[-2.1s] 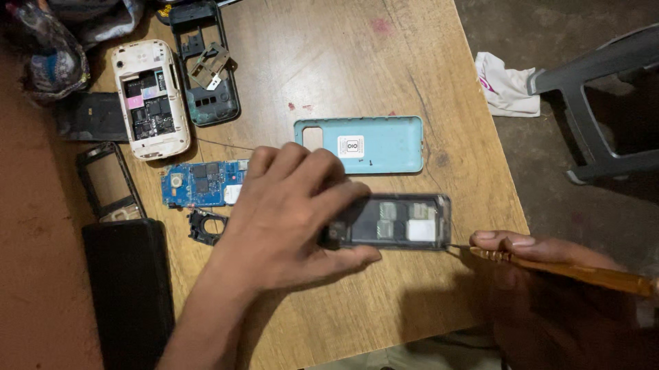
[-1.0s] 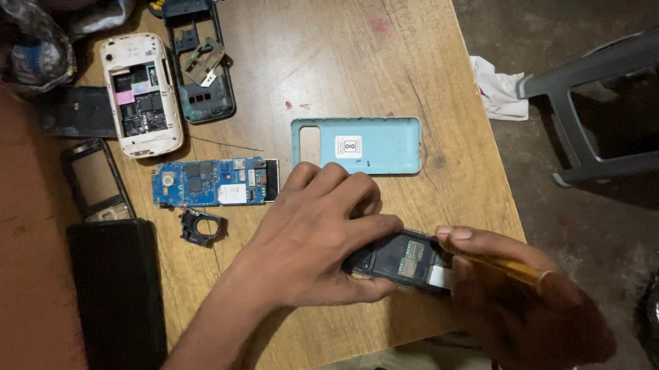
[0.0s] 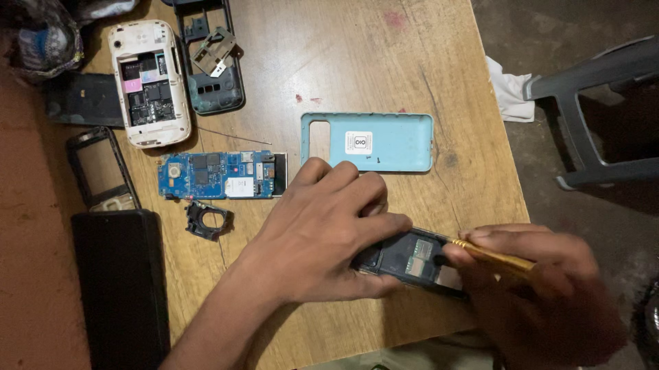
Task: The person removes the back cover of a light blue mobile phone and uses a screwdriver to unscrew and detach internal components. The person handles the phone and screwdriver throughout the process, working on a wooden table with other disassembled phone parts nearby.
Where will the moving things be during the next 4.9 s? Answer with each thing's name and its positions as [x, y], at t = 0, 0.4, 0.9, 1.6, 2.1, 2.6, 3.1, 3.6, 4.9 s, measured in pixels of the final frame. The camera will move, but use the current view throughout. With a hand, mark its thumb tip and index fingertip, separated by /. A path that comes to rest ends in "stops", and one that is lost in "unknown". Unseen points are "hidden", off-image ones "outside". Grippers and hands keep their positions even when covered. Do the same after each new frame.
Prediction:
black phone body without back cover: [414, 258] [419, 243] [416, 227] [409, 225] [405, 229] [409, 230] [429, 233] [425, 232] [406, 231]
gold precision screwdriver: [492, 256] [482, 229] hidden hidden hidden hidden hidden hidden hidden
left hand: [389, 288]/[394, 228] [402, 281]/[394, 215] [406, 270]/[383, 207] [403, 273]/[378, 206] [399, 272]/[375, 204] [404, 278]/[390, 200] [424, 222]/[447, 186] [424, 211]/[428, 185] [461, 255]/[438, 130]
right hand: [454, 261]/[484, 258] [454, 253]/[494, 229] [510, 219]/[540, 203] [495, 205]/[488, 170] [495, 227]/[471, 190] [492, 215]/[471, 176] [510, 221]/[511, 195] [491, 224]/[471, 181] [499, 215]/[482, 167]

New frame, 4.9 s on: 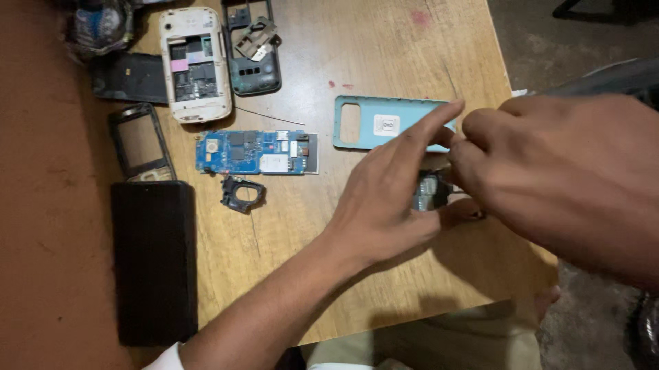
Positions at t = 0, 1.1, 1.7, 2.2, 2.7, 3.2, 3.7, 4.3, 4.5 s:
black phone body without back cover: [429, 192] [440, 200] [445, 202] [434, 198] [431, 199] [432, 198] [436, 199] [434, 195] [434, 194]
gold precision screwdriver: hidden hidden [457, 167] [460, 169] [462, 172] [486, 158] [498, 152] [505, 147] [504, 143]
left hand: [476, 216]/[464, 100] [447, 180]/[455, 156] [452, 184]/[468, 137] [460, 205]/[478, 109] [451, 210]/[463, 114] [458, 205]/[462, 120] [461, 204]/[461, 120] [456, 200]/[459, 119] [456, 201]/[462, 115]
right hand: [507, 187]/[493, 146] [511, 189]/[481, 150] [504, 189]/[486, 150] [492, 198]/[509, 166] [496, 191]/[483, 152] [485, 183]/[503, 117] [477, 174]/[554, 144] [478, 168]/[558, 134] [470, 173]/[562, 130]

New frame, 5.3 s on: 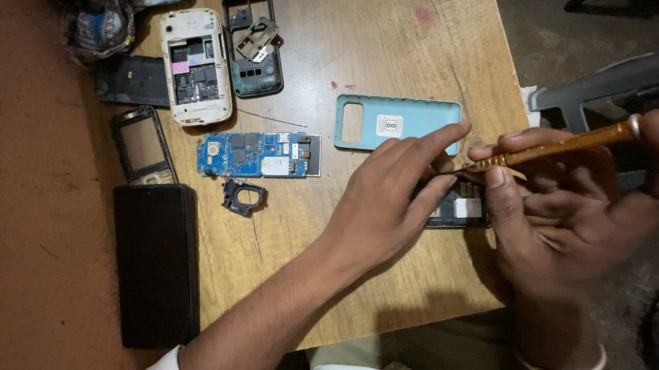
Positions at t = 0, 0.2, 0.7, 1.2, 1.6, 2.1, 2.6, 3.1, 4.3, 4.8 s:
black phone body without back cover: [443, 206] [436, 200] [436, 200] [437, 198] [460, 184] [463, 182] [444, 197] [438, 201] [461, 184] [461, 184]
gold precision screwdriver: [551, 149] [573, 153] [560, 154] [519, 212] [504, 221] [494, 242] [498, 230] [495, 224] [493, 233] [488, 226]
left hand: [451, 185]/[461, 126] [444, 157]/[447, 107] [413, 147]/[416, 106] [418, 231]/[456, 171] [446, 233]/[444, 201] [443, 231]/[439, 208] [443, 233]/[451, 191] [445, 246]/[456, 184] [450, 241]/[449, 217] [455, 239]/[466, 208]
right hand: [499, 168]/[579, 136] [524, 164]/[614, 138] [517, 178]/[640, 144] [483, 223]/[582, 201] [468, 225]/[548, 200] [468, 245]/[495, 230] [470, 236]/[534, 207] [471, 232]/[544, 209] [467, 248]/[523, 229] [450, 240]/[525, 217]

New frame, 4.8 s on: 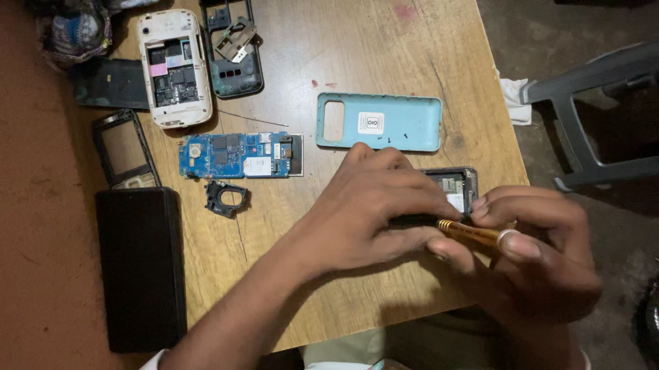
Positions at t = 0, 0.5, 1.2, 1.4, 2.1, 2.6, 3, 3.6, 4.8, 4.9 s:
black phone body without back cover: [445, 189] [432, 188] [443, 191] [446, 188] [448, 187] [449, 186] [435, 187] [433, 186] [426, 209] [426, 206]
gold precision screwdriver: [472, 232] [475, 235] [478, 241] [469, 242] [479, 241] [486, 238] [484, 239] [480, 246] [480, 241] [484, 242]
left hand: [442, 244]/[453, 212] [444, 240]/[465, 220] [452, 247]/[451, 223] [447, 257]/[467, 225] [459, 248]/[464, 218] [449, 240]/[448, 220] [446, 247]/[463, 228] [439, 249]/[462, 223] [440, 249]/[483, 175] [440, 260]/[476, 168]
right hand: [437, 245]/[504, 225] [439, 238]/[510, 229] [441, 245]/[493, 230] [431, 247]/[489, 246] [446, 243]/[514, 234] [465, 246]/[525, 232] [452, 249]/[523, 238] [446, 253]/[475, 243] [454, 244]/[513, 230] [458, 253]/[530, 240]

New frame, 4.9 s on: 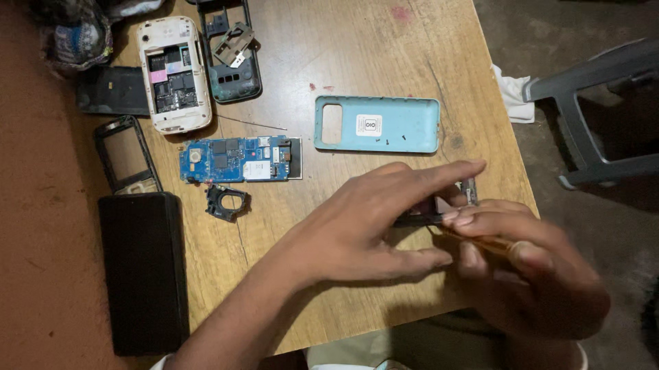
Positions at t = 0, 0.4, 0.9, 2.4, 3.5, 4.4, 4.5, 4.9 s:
black phone body without back cover: [424, 207] [437, 205] [431, 205] [437, 195] [437, 195] [402, 217] stops
gold precision screwdriver: [482, 242] [480, 232] [479, 234] [556, 242] [574, 204] [541, 210] [539, 212] [523, 217]
left hand: [439, 260]/[474, 167] [440, 251]/[467, 171] [429, 239]/[456, 171] [447, 228]/[429, 218] [388, 163]/[382, 169] [388, 163]/[381, 173] [383, 158]/[378, 165] [376, 155]/[366, 159]
right hand: [457, 253]/[526, 240] [456, 247]/[527, 227] [450, 241]/[524, 226] [499, 236]/[529, 213] [538, 215]/[617, 204] [533, 211]/[611, 212] [531, 212]/[609, 213] [519, 219]/[590, 215]

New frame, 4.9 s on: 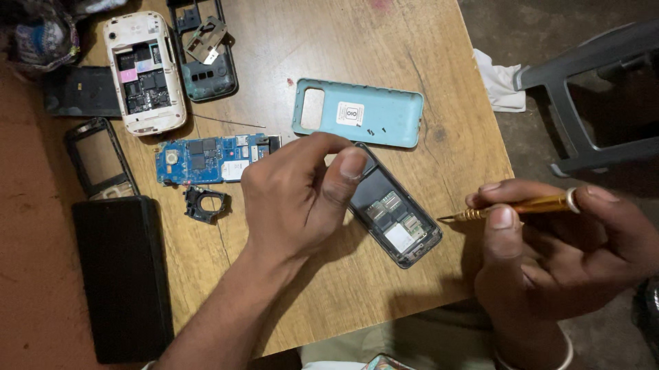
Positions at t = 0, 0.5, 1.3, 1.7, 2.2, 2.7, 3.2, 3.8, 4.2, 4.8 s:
black phone body without back cover: [387, 210] [381, 214] [385, 208] [388, 213] [391, 212] [397, 201] [364, 192] [365, 188] stops
gold precision screwdriver: [512, 210] [479, 227] [542, 216] [514, 224] [484, 239] [473, 239] [476, 243] [476, 240] [485, 246] [484, 238]
left hand: [358, 150]/[350, 154] [363, 149]/[342, 159] [422, 238]/[390, 158] [397, 239]/[413, 161] [385, 234]/[410, 167] [404, 240]/[431, 189] [436, 244]/[459, 224] [447, 242]/[452, 200] [446, 245]/[468, 226] [449, 239]/[448, 211]
right hand: [508, 212]/[580, 206] [468, 235]/[525, 224] [518, 221]/[591, 222] [468, 220]/[496, 182] [455, 243]/[514, 220] [434, 243]/[470, 247] [447, 242]/[493, 224] [443, 260]/[503, 247] [440, 249]/[473, 249] [457, 250]/[520, 226]

